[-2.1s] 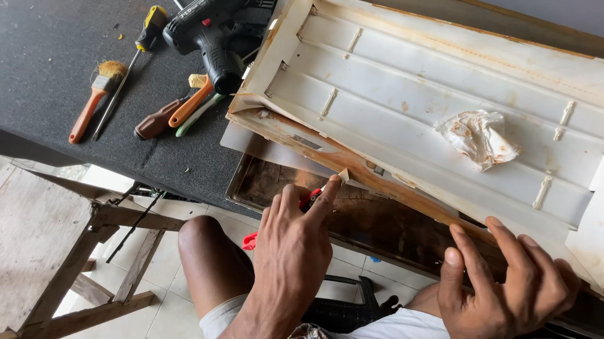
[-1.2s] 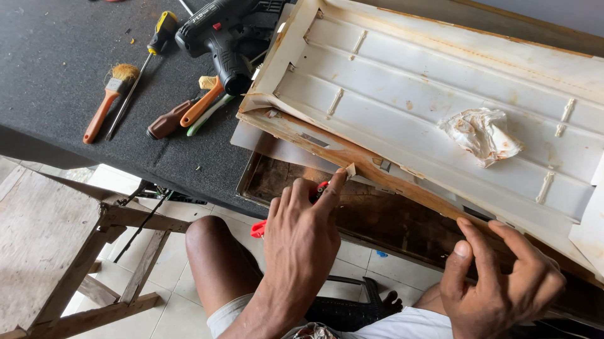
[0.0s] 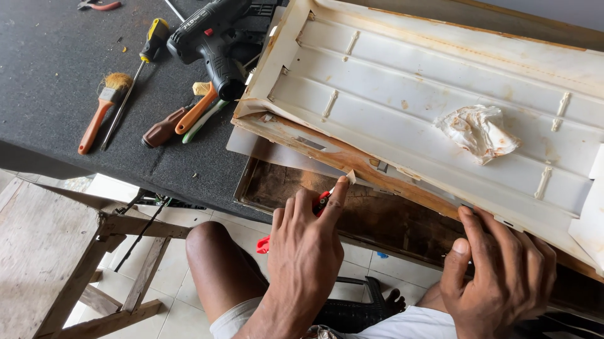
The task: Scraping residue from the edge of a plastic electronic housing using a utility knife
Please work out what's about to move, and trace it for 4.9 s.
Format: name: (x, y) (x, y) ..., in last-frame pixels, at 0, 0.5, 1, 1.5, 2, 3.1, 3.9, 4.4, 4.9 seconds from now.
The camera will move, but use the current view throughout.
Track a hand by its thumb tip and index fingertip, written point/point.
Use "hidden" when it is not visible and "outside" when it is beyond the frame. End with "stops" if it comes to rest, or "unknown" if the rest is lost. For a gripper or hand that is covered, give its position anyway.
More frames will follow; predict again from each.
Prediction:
red utility knife: (309, 210) (306, 210) (301, 210) (292, 204) (291, 207) (301, 212) (280, 200) stops
left hand: (323, 228)/(344, 178) (319, 225)/(345, 180) (319, 220)/(339, 179) (314, 211)/(327, 169) (311, 217)/(325, 172) (317, 222)/(335, 177) (296, 208)/(314, 165) stops

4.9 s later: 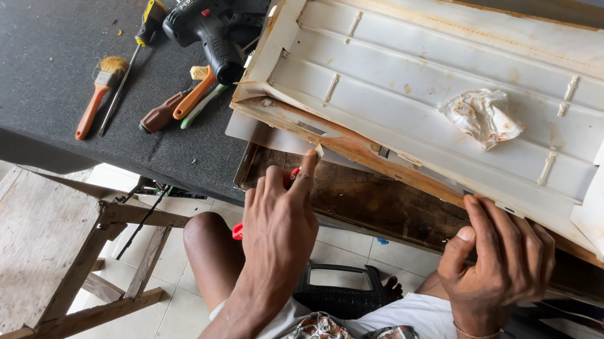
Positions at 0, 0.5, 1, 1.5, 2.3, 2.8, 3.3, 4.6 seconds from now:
red utility knife: (279, 190) (272, 184) (264, 184) (277, 187) (267, 182) (270, 187) (272, 190) (203, 123)
left hand: (300, 192)/(312, 151) (293, 183)/(306, 151) (283, 182)/(297, 144) (297, 189)/(309, 149) (287, 180)/(300, 144) (295, 190)/(303, 147) (297, 194)/(304, 147) (239, 112)/(252, 148)

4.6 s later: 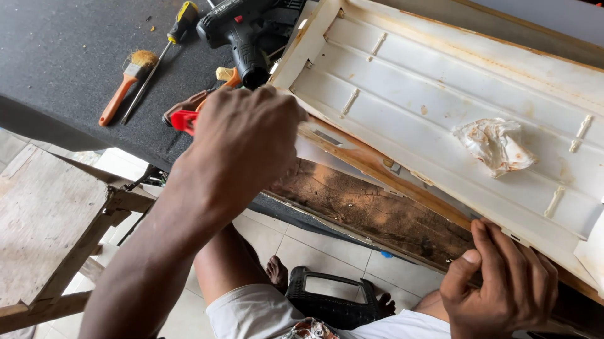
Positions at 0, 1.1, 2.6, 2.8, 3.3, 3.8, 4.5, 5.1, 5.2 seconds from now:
red utility knife: (226, 120) (288, 188) (319, 207) (292, 197) (320, 200) (334, 206) (326, 204) (331, 211) (320, 201)
left hand: (261, 113)/(270, 149) (310, 189)/(324, 152) (335, 217)/(357, 175) (314, 198)/(326, 160) (334, 211)/(358, 173) (347, 217)/(370, 180) (341, 221)/(360, 180) (348, 223)/(363, 183) (339, 213)/(353, 175)

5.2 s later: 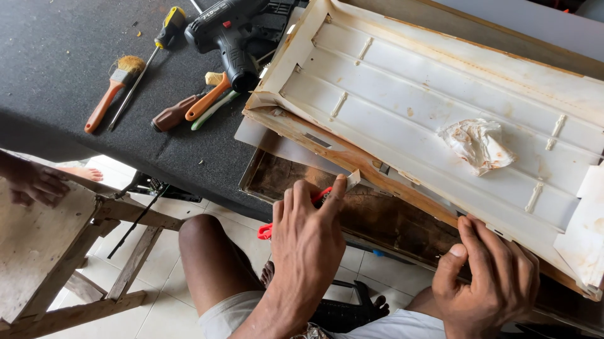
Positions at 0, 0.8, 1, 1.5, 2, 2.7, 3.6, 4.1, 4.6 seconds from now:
red utility knife: (311, 204) (304, 205) (312, 212) (292, 203) (294, 206) (296, 204) (303, 212) (282, 224) (312, 270)
left hand: (329, 215)/(341, 178) (327, 209)/(335, 176) (330, 217)/(339, 179) (313, 210)/(320, 170) (310, 206)/(318, 171) (314, 209)/(323, 171) (333, 207)/(331, 180) (296, 221)/(287, 187) (315, 275)/(317, 246)
right hand: (469, 243)/(463, 219) (470, 242)/(464, 219) (470, 242)/(465, 220) (470, 242)/(465, 220) (468, 242)/(463, 218) (472, 243)/(465, 218) (473, 243)/(465, 219) (470, 241)/(465, 219) (418, 287)/(417, 262)

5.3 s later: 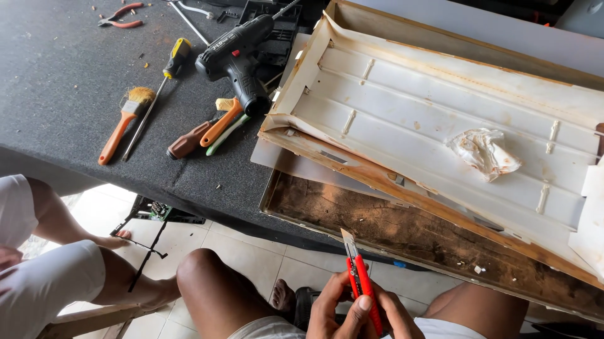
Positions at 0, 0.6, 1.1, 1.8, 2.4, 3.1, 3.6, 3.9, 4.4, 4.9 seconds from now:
red utility knife: (361, 281) (363, 290) (366, 285) (366, 297) (352, 293) (323, 269) (336, 213) (346, 220) (337, 220) (332, 218)
left hand: (369, 295)/(367, 267) (365, 285)/(369, 281) (365, 280)/(368, 276) (373, 302)/(351, 257) (349, 279)/(373, 296) (336, 271)/(341, 242) (351, 220)/(364, 197) (348, 233)/(377, 202) (345, 233)/(368, 202) (343, 231)/(363, 199)
right hand: (363, 304)/(370, 279) (360, 307)/(366, 279) (366, 297)/(366, 278) (367, 331)/(365, 309) outside/(363, 323) (564, 279)/(561, 263) (525, 282)/(520, 250) (522, 276)/(521, 249) (530, 281)/(524, 251) (530, 283)/(525, 252)

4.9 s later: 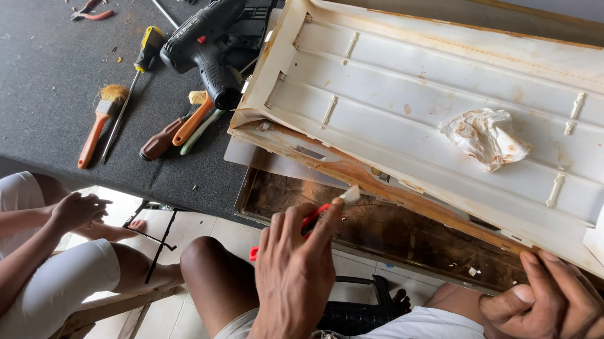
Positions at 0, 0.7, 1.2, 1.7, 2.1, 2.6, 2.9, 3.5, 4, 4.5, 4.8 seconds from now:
red utility knife: (306, 222) (315, 227) (300, 224) (305, 229) (303, 224) (304, 227) (290, 221) (278, 221) (268, 207) (297, 219) (299, 223)
left hand: (320, 235)/(339, 200) (332, 236)/(347, 207) (319, 228)/(332, 198) (321, 242)/(338, 202) (321, 234)/(335, 198) (322, 235)/(335, 202) (310, 229)/(321, 194) (302, 217)/(305, 186) (288, 208)/(294, 178) (319, 226)/(326, 192) (319, 224)/(328, 191)
right hand: (530, 292)/(528, 253) (535, 287)/(525, 255) (534, 289)/(523, 256) (534, 289)/(526, 253) (536, 289)/(528, 256) (538, 289)/(527, 257) (538, 291)/(527, 257) (535, 287)/(529, 255) (542, 285)/(533, 256) (551, 272)/(529, 252) (549, 265)/(521, 254)

